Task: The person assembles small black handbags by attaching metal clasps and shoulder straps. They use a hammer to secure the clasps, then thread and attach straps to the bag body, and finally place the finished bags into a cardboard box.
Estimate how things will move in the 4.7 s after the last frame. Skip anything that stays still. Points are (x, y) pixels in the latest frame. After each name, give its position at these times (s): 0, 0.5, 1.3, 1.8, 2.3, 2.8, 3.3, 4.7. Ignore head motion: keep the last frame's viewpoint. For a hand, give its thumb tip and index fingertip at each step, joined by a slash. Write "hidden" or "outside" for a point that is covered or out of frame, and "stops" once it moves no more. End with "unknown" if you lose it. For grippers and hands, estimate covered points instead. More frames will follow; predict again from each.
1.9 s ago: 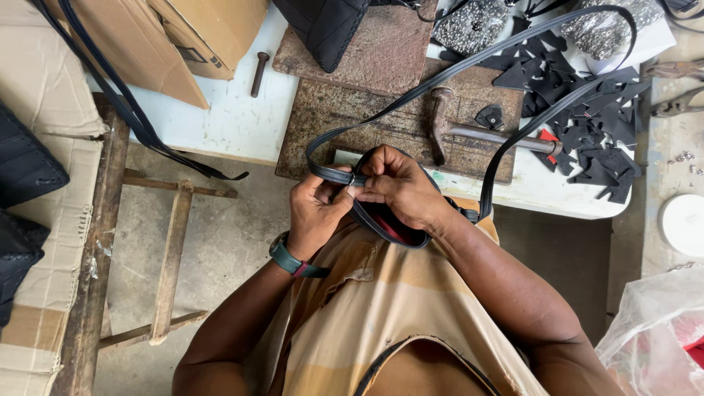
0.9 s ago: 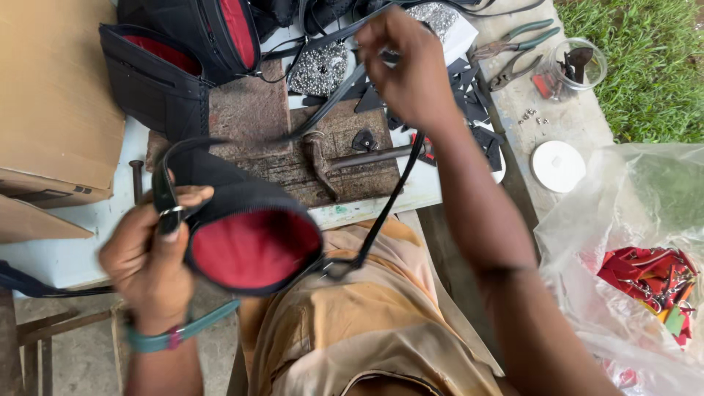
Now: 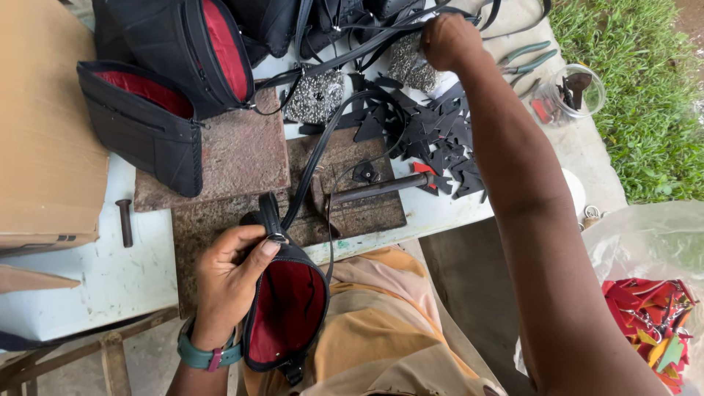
black handbag with red lining and strap: (284, 303) (273, 298) (307, 278) (314, 281) (313, 290) (313, 296) (315, 296) (315, 281)
left hand: (273, 244)/(274, 232) (235, 242)/(233, 231) (283, 213)/(275, 208) (299, 230)/(290, 218) (300, 238)/(294, 229) (303, 249)/(294, 239) (307, 256)/(307, 235) (316, 261)/(311, 246)
right hand: (433, 40)/(430, 46) (420, 37)/(420, 35) (320, 214)/(326, 207) (311, 220)/(314, 213) (309, 229)/(315, 220) (314, 242)/(316, 236) (323, 235)/(331, 233) (335, 245)/(347, 235)

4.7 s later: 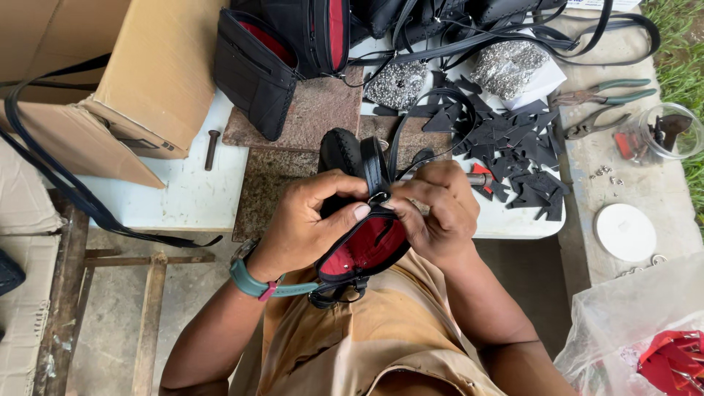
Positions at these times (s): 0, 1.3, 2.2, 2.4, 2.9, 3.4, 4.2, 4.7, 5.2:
black handbag with red lining and strap: (361, 225) (354, 224) (301, 184) (297, 180) (329, 169) (341, 160) (346, 156) (339, 156) (358, 240)
left hand: (366, 208)/(366, 194) (353, 274)/(368, 257) (292, 194)/(288, 189) (286, 192)/(285, 189) (300, 162)/(297, 158) (333, 158)/(334, 158) (356, 178)/(349, 166) (351, 181)/(331, 160) (337, 180)/(326, 129)
right hand: (387, 199)/(402, 191) (367, 262)/(380, 258) (409, 79)/(413, 83) (409, 74)/(411, 74) (410, 77)/(407, 73) (358, 180)/(380, 166) (370, 183)/(394, 161) (360, 230)/(373, 165) (400, 311)/(372, 288)

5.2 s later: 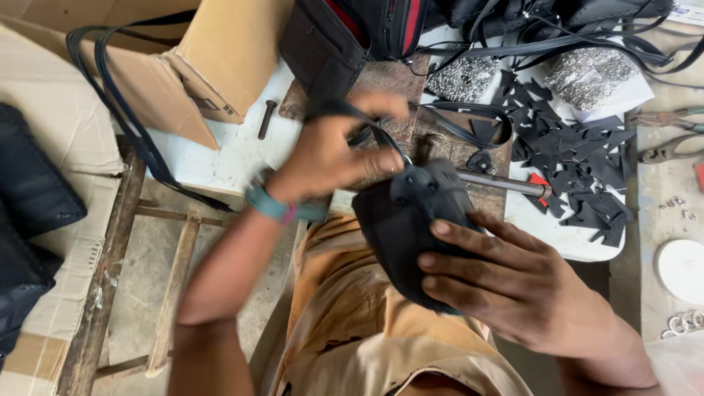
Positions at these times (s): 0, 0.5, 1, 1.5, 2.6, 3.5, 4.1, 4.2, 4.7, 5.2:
black handbag with red lining and strap: (416, 231) (389, 252) (412, 242) (365, 231) (329, 236) (340, 238) (344, 237) (344, 238) (344, 235) (332, 245)
claw hammer: (475, 178) (475, 178) (475, 178) (475, 178) (475, 178) (461, 177) (613, 182) (631, 151) (488, 166) (488, 177)
metal rivet punch: (266, 119) (268, 109) (296, 149) (316, 110) (362, 168) (366, 172) (368, 172) (367, 173) (356, 159) (321, 144)
left hand: (404, 167)/(400, 114) (268, 121)/(267, 118) (290, 145)/(298, 140) (323, 116)/(322, 119) (360, 183)/(364, 177) (365, 185)/(370, 177) (367, 186)/(369, 177) (368, 186)/(369, 176) (367, 174)/(367, 167) (340, 147)/(334, 139)
right hand: (447, 310)/(425, 282) (394, 231)/(396, 199) (450, 238)/(453, 203) (389, 257)/(412, 231) (343, 238)/(350, 218) (458, 190)/(473, 165) (667, 144)/(641, 158) (695, 129)/(661, 138) (498, 185)/(499, 164) (341, 273)/(323, 232)

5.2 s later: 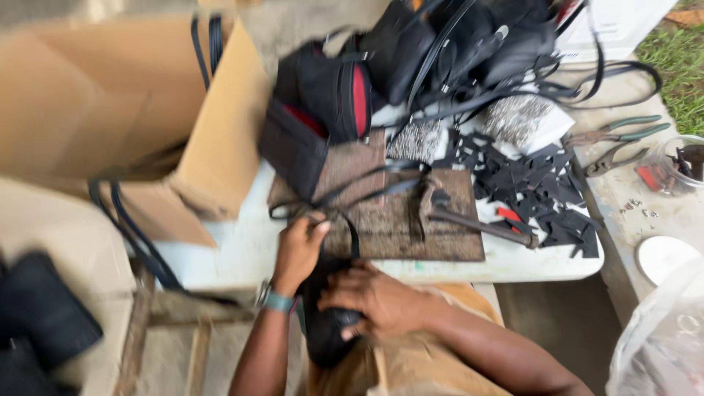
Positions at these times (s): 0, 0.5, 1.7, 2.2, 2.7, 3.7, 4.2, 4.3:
black handbag with red lining and strap: (332, 314) (353, 271) (332, 222) (94, 145) (192, 78) outside outside (358, 35)
metal rivet punch: (309, 222) (248, 204) hidden (245, 214) stops
black handbag with red lining and strap: (328, 97) (328, 97) (328, 97) (328, 97) (328, 97) (330, 63) (314, 71) (317, 82)
left hand: (325, 221)/(319, 215) (262, 213)/(244, 209) (300, 213)/(272, 176) (19, 160)/(16, 123) (84, 43)/(89, 21) (305, 26)/(306, 22) (319, 39)/(309, 45) (330, 54)/(319, 55)
right hand: (346, 341)/(322, 303) (383, 262)/(380, 218) (397, 180)/(385, 166) unknown

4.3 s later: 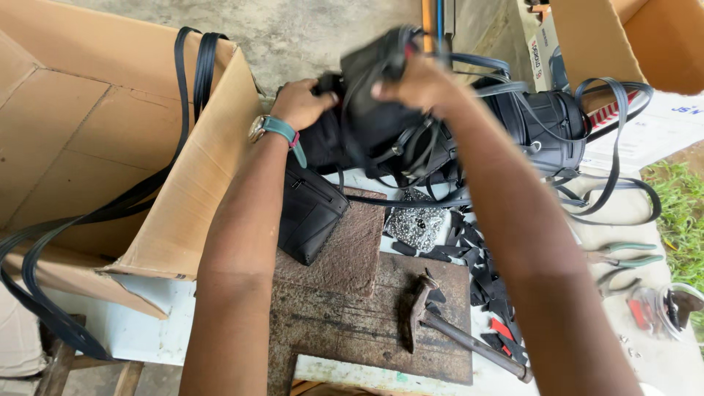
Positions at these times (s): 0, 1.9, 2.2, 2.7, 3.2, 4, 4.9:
black handbag with red lining and strap: (380, 101) (368, 165) stops
claw hammer: (449, 329) (449, 329) (444, 331) (425, 349) (419, 350) (447, 364) (447, 364)
black strapless zip pouch: (310, 217) (310, 217) (310, 217) (310, 217) (310, 217) (310, 217) (300, 295)
black handbag with red lining and strap: (319, 130) (305, 177) stops
left hand: (339, 98)/(326, 92) (394, 367)/(401, 319) (419, 318)/(427, 314) (396, 335)/(405, 334) (384, 335)/(399, 335) (294, 270)/(247, 226) (266, 297)/(249, 267)
right hand: (374, 90)/(394, 63) (581, 259)/(576, 241) (521, 257)/(510, 231) (415, 301)/(418, 282) (430, 322)/(431, 307) (447, 314)/(450, 305) (599, 315)/(604, 313)

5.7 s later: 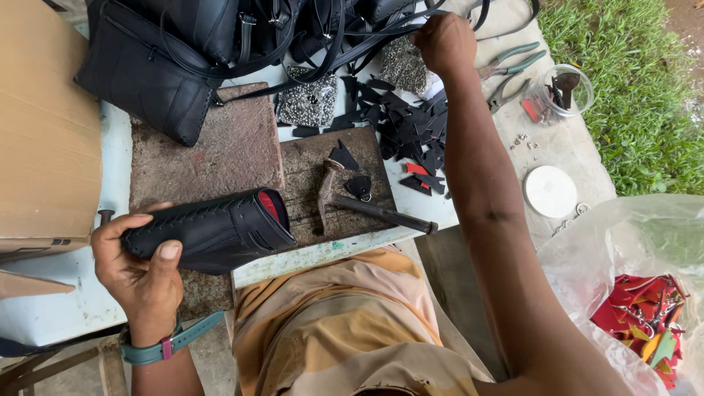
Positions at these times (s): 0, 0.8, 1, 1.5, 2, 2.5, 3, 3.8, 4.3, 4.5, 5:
black strapless zip pouch: (215, 231) (216, 236) (235, 235) (247, 235) (250, 237) (242, 241) (244, 244) (243, 249) (236, 260) (255, 259) (256, 261)
left hand: (173, 241)/(141, 222) (190, 234)/(154, 220) (207, 222)/(174, 204) (229, 220)/(190, 216) (234, 223)/(191, 220) (226, 221)/(181, 221) (243, 238)/(210, 216) (240, 249)/(206, 225) (233, 258)/(193, 235) (253, 268)/(207, 242) (257, 268)/(216, 244)
right hand: (414, 37)/(421, 37) (438, 19)/(433, 14) (388, 87)/(390, 88) (293, 202)/(294, 186) (290, 202)/(308, 184) (290, 210)/(307, 186) (421, 31)/(419, 27) (418, 41)/(411, 40) (319, 177)/(315, 176) (272, 230)/(289, 208) (281, 233)/(300, 213)

